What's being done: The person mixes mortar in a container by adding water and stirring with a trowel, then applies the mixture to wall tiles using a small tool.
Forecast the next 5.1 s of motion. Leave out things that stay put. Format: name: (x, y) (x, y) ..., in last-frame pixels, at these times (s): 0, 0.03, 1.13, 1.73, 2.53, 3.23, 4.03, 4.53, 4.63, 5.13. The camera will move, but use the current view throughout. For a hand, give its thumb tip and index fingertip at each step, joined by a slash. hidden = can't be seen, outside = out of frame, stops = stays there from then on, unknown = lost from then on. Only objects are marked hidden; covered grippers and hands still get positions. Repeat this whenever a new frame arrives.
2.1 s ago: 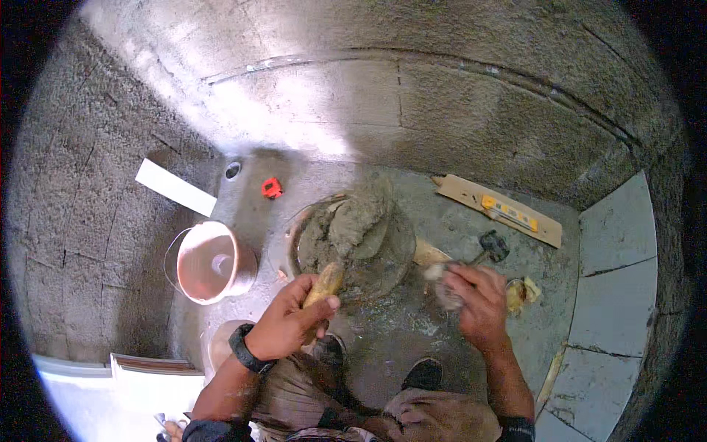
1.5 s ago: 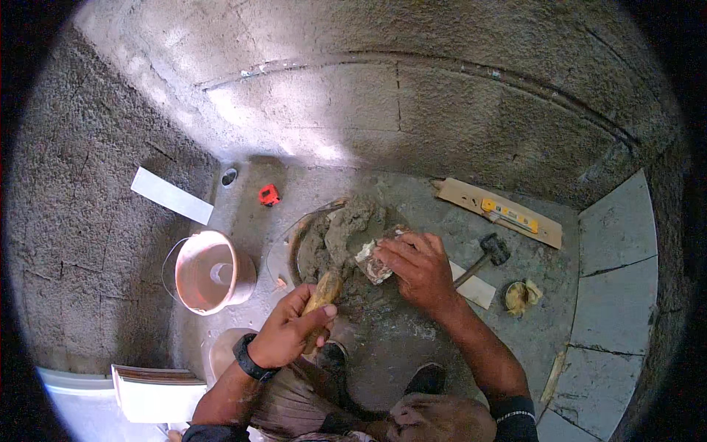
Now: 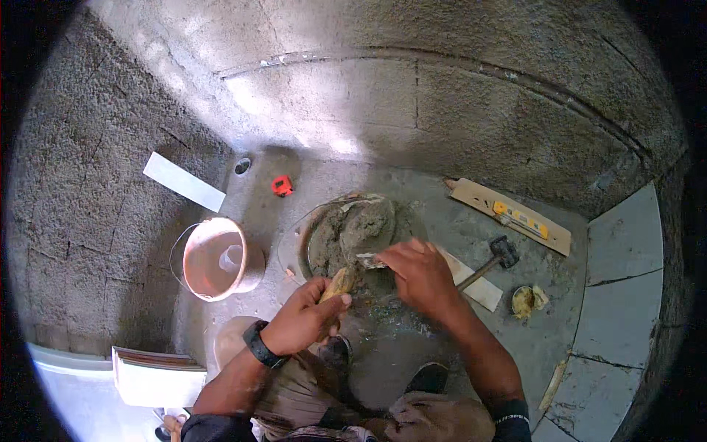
wooden-handled trowel: (353, 252) (353, 252) (364, 246) (373, 252) (344, 203) (343, 204) (363, 217) (365, 223) (361, 222) (349, 216)
small flat scraper: (370, 261) (370, 260) (383, 272) (392, 279) (650, 305) (653, 318) (627, 410) (482, 249) (442, 214) (404, 197)
left hand: (348, 300)/(342, 301) (349, 299)/(343, 300) (359, 303)/(352, 287) (360, 307)/(353, 299) (299, 267)/(308, 268) (297, 264)/(301, 262) (332, 256)/(338, 233) (350, 274)/(351, 260) (346, 278)/(347, 262) (329, 273)/(335, 254)
right hand: (399, 269)/(383, 255) (398, 270)/(384, 256) (386, 277)/(383, 258) (397, 287)/(390, 263) (639, 319)/(643, 314) (645, 335)/(653, 324) unknown

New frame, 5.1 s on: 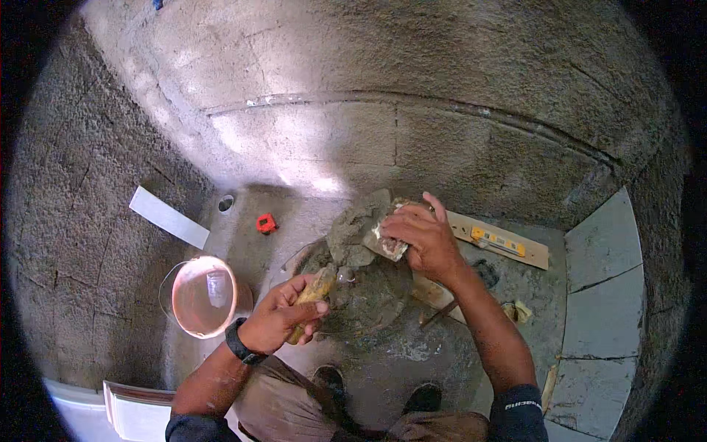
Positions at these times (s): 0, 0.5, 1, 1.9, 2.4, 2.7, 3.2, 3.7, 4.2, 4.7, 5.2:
wooden-handled trowel: (340, 256) (289, 230) (301, 249) (341, 239) (350, 243) (327, 251) (345, 276) (329, 282) (305, 247) hidden hidden
small flat scraper: (389, 234) (376, 266) (494, 272) (626, 280) (643, 295) (629, 378) (413, 276) (365, 265) (451, 289) (645, 346) (626, 345)
left hand: (326, 309)/(329, 291) (289, 281)/(287, 269) (280, 276)/(283, 263) (303, 285)/(305, 269) (302, 281)/(302, 268) (303, 279)/(302, 265) (329, 316)/(327, 303) (313, 321)/(316, 306) (283, 297)/(287, 279) (282, 294)/(282, 299) (275, 298)/(284, 288)
right hand: (410, 241)/(386, 231) (385, 273)/(372, 260) (503, 280)/(501, 266) (623, 292)/(627, 288) (636, 308)/(637, 306) (627, 390)/(632, 382) (440, 278)/(426, 267) (390, 267)/(368, 257) (454, 289)/(450, 273) (634, 358)/(642, 349) (618, 358)/(626, 346)

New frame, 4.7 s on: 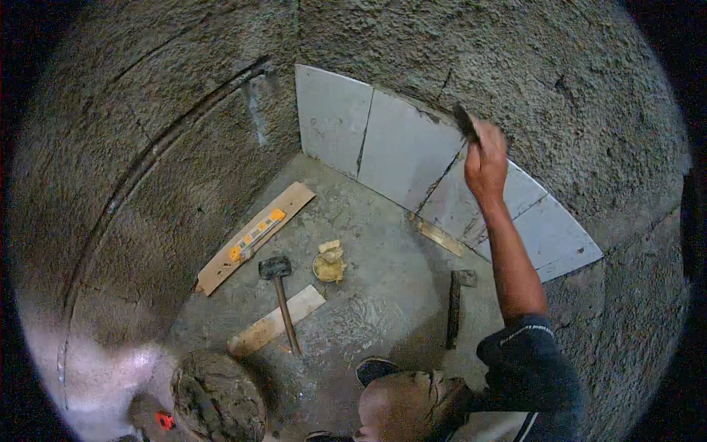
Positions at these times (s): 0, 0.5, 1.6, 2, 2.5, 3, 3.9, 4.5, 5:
wooden-handled trowel: hidden hidden (220, 416) (225, 426) (219, 420) (200, 423) (234, 422) (254, 420) (254, 420)
small flat scraper: (465, 124) (446, 146) (278, 335) (185, 402) (216, 408) (230, 344) (479, 149) (466, 200) (259, 402)
right hand: (467, 143)/(465, 129) (453, 161)/(448, 145) (293, 319)/(273, 327) (191, 384)/(180, 397) (226, 395)/(214, 408) (232, 341)/(216, 333) (489, 167)/(488, 144) (465, 202)/(460, 191) (267, 384)/(253, 392)

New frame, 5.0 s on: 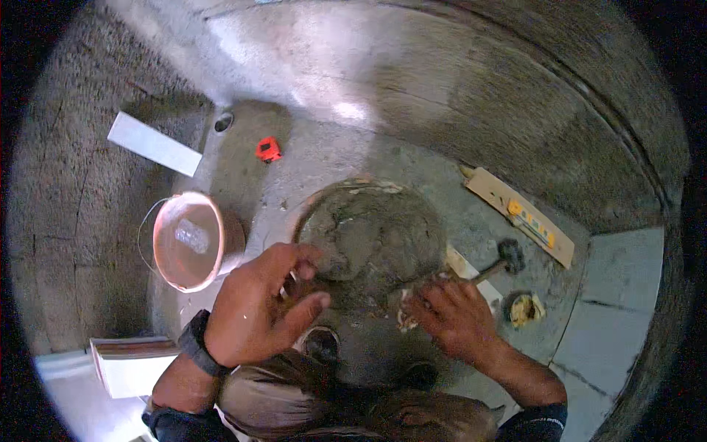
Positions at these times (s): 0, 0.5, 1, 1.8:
left hand: (318, 300)/(312, 257) (206, 273)/(200, 258) (249, 270)/(251, 267) (125, 315)/(132, 274)
right hand: (437, 316)/(420, 303) (262, 315)/(257, 292) (247, 255)/(253, 255) (199, 363)/(218, 312)

